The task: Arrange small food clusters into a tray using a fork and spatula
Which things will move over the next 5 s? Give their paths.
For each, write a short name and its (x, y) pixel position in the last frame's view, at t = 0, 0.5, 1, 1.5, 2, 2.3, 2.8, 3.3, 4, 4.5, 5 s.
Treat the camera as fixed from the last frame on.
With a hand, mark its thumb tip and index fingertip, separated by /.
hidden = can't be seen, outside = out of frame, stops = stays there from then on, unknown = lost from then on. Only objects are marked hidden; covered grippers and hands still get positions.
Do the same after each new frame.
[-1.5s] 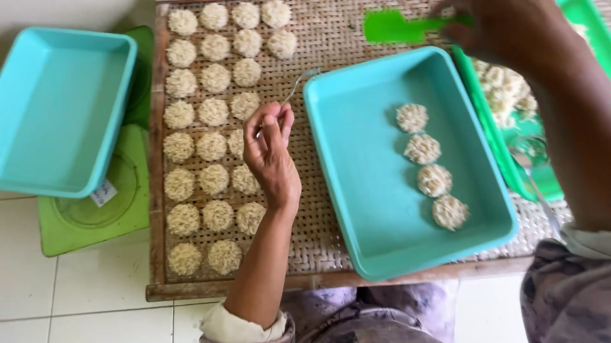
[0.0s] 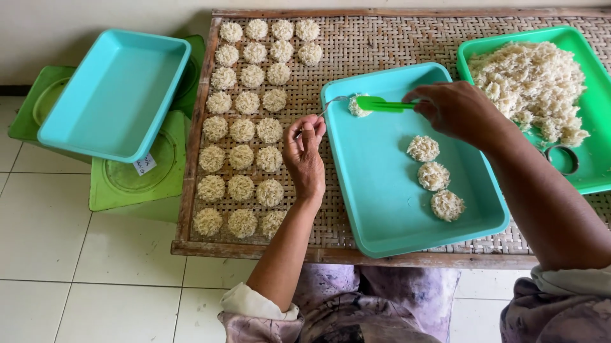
green plastic spatula: (384, 105) (354, 86) (382, 111) (375, 89) (358, 100) (406, 90) (383, 96) (369, 98) (382, 86) (395, 99) (369, 111)
small metal fork: (325, 111) (317, 105) (320, 105) (314, 103) (318, 102) (320, 105) (322, 108) (318, 102) (296, 93) (284, 92) (268, 83)
round rice cluster: (360, 106) (358, 104) (363, 105) (355, 104) (362, 106) (357, 105) (358, 106) (358, 112) (341, 104) (342, 104) (335, 104)
left hand: (310, 126)/(314, 119) (302, 125)/(304, 118) (304, 125)/(306, 118) (298, 124)/(299, 117) (303, 124)/(304, 116) (305, 124)/(307, 118) (307, 125)/(308, 118) (300, 123)/(302, 115) (280, 115)/(283, 109) (269, 116)/(271, 109) (249, 111)/(252, 102)
right hand: (417, 105)/(406, 97) (386, 67)/(370, 69) (411, 92)/(394, 93) (402, 73)/(389, 72) (391, 78)/(375, 82) (439, 73)/(421, 77) (421, 84)/(408, 84) (401, 89)/(389, 88) (415, 82)/(402, 79) (432, 91)/(415, 87) (397, 119)/(386, 107)

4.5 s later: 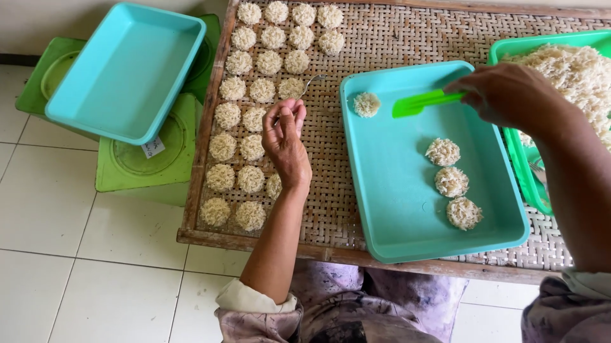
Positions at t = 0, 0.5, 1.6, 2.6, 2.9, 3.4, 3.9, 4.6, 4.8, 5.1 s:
green plastic spatula: (423, 101) (393, 111) (339, 54) (340, 46) (320, 45) (338, 58) (602, 50) (592, 200) (606, 193) outside
small metal fork: (305, 88) (290, 77) (293, 49) (270, 54) (264, 57) (268, 62) (357, 90) (405, 114) (420, 115) (437, 105)
round rice cluster: (367, 105) (359, 104) (315, 63) (329, 73) stops
left hand: (288, 112)/(291, 105) (268, 107)/(272, 98) (295, 67)/(297, 59) (255, 74)/(258, 66) (250, 78)/(251, 69) (254, 82)/(258, 74) (322, 122)/(327, 113) (384, 141)/(385, 134) (394, 136)/(398, 129) (407, 122)/(413, 116)
right hand: (465, 95)/(446, 89) (423, 122)/(411, 108) (361, 48)/(351, 49) (378, 30)/(357, 32) (356, 15)/(339, 23) (370, 30)/(350, 35) outside outside outside outside

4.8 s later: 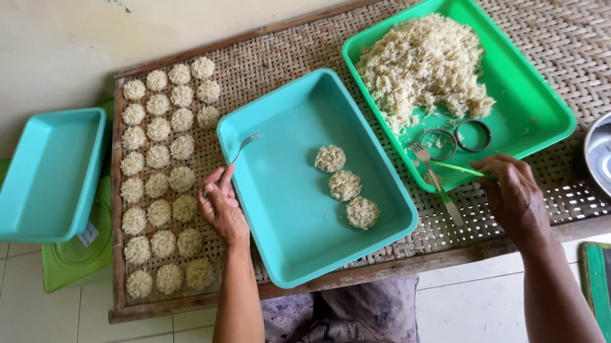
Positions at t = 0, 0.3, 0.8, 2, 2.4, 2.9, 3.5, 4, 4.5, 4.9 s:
green plastic spatula: (460, 170) (463, 147) (496, 172) (383, 232) (360, 200) (334, 189) (346, 186) (294, 139) (272, 146) (287, 142)
small metal fork: (239, 151) (253, 134) (229, 169) (208, 242) (220, 222) (221, 230) (216, 219) (202, 205) (201, 209) (216, 206)
round rice cluster: (330, 158) (330, 158) (330, 158) (330, 158) (330, 158) (354, 148) (349, 147) (322, 137) (324, 137) (318, 136)
left hand: (211, 185)/(219, 174) (221, 165)/(230, 155) (201, 210)/(209, 198) (205, 262)/(204, 249) (220, 247)/(221, 239) (216, 250)/(218, 242) (210, 243)/(212, 232) (193, 236)/(196, 223) (197, 233)/(201, 219) (211, 225)/(213, 213)
right hand: (478, 179)/(485, 169) (485, 162)/(490, 152) (484, 197)/(502, 191) (444, 267)/(421, 236) (412, 205)/(388, 189) (379, 191)/(359, 178) (393, 182)/(372, 170) (336, 131)/(317, 127) (296, 134)/(294, 126) (321, 127)/(304, 121)

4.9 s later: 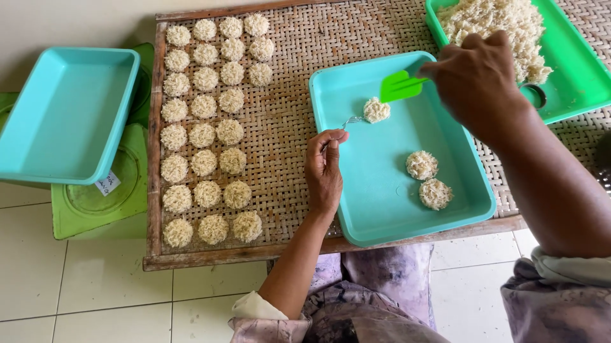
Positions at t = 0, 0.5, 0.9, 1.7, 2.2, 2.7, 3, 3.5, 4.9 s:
green plastic spatula: (403, 86) (420, 102) (399, 114) (383, 74) (376, 87) (386, 95) (389, 84) (376, 70) (383, 119)
small metal fork: (346, 126) (350, 118) (345, 118) (322, 111) (320, 112) (322, 110) (319, 112) (316, 111) (312, 110)
round rice cluster: (376, 110) (380, 106) (380, 105) (366, 95) (373, 96) (360, 95) (360, 95) (361, 96) (342, 110)
left hand: (337, 142)/(339, 133) (339, 137)/(342, 128) (334, 136)/(337, 126) (308, 139)/(311, 127) (306, 139)/(310, 127) (307, 139)/(311, 127) (305, 139)/(309, 126) (302, 139)/(305, 127) (297, 139)/(299, 125)
right hand: (443, 72)/(425, 68) (458, 92)/(440, 85) (443, 99)/(425, 98) (411, 67)/(402, 67) (403, 65)/(395, 66) (418, 85)/(412, 85) (426, 79)/(412, 74) (409, 68)/(395, 66) (413, 102)/(402, 106)

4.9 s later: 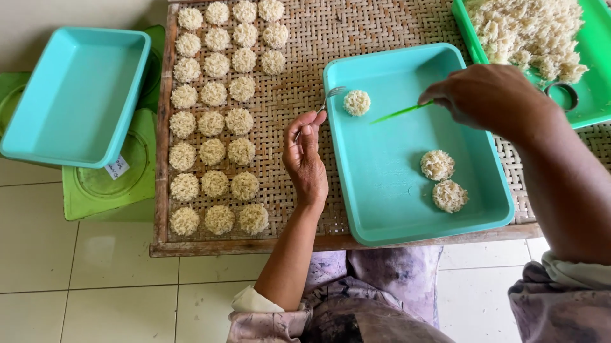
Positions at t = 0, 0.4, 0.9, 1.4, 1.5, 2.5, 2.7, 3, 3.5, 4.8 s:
green plastic spatula: (401, 112) (396, 90) (399, 63) (396, 75) (399, 62) (407, 54) (394, 65) (381, 74) (409, 91) (290, 87)
small metal fork: (325, 101) (321, 98) (321, 100) (318, 101) (318, 97) (319, 94) (318, 95) (321, 97) (298, 99) (259, 91)
round rice cluster: (357, 103) (356, 89) (356, 90) (357, 93) (354, 90) (359, 90) (359, 90) (359, 90) (359, 90) (265, 89)
left hand: (308, 131)/(311, 116) (306, 129)/(308, 115) (304, 131)/(307, 118) (301, 131)/(304, 116) (302, 130)/(306, 115) (300, 128)/(305, 115) (299, 127)/(303, 115) (302, 129)/(305, 116) (278, 133)/(282, 120) (247, 123)/(248, 108)
right hand: (434, 95)/(422, 98) (433, 80)/(415, 77) (441, 61)/(421, 57) (436, 61)/(420, 58) (437, 58)/(421, 54) (449, 40)/(435, 37) (431, 51)/(422, 49) (419, 64)/(408, 60) (447, 88)/(440, 83) (313, 76)/(312, 79)

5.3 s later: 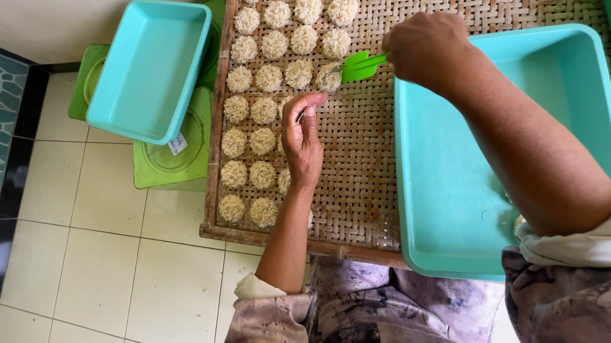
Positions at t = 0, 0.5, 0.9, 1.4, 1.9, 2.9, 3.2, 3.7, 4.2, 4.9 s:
green plastic spatula: (362, 66) (379, 56) outside (576, 170) (521, 161) (494, 109) (488, 108) (498, 110) (496, 87) (494, 98)
small metal fork: (325, 82) (323, 82) (413, 124) (438, 143) (426, 140) (420, 136) (414, 135) (411, 135) (403, 135) (405, 139)
round rice cluster: (329, 77) (342, 79) stops
round rice cluster: (534, 190) (534, 190) (534, 190) (556, 184) (486, 124) (472, 135) stops
left hand: (315, 109)/(317, 97) (303, 112)/(305, 97) (388, 158)/(395, 150) (416, 171)/(423, 164) (400, 171)/(406, 164) (400, 162)/(406, 154) (394, 163)/(402, 153) (389, 163)/(397, 154) (382, 164)/(389, 155) (382, 168)/(390, 157)
right hand: (405, 45)/(409, 58) (432, 38)/(429, 40) outside outside (595, 161)/(577, 152) (564, 110)/(544, 105) (560, 114)/(534, 108) (562, 116)/(537, 105) (544, 82)/(535, 77) (540, 88)/(531, 90)

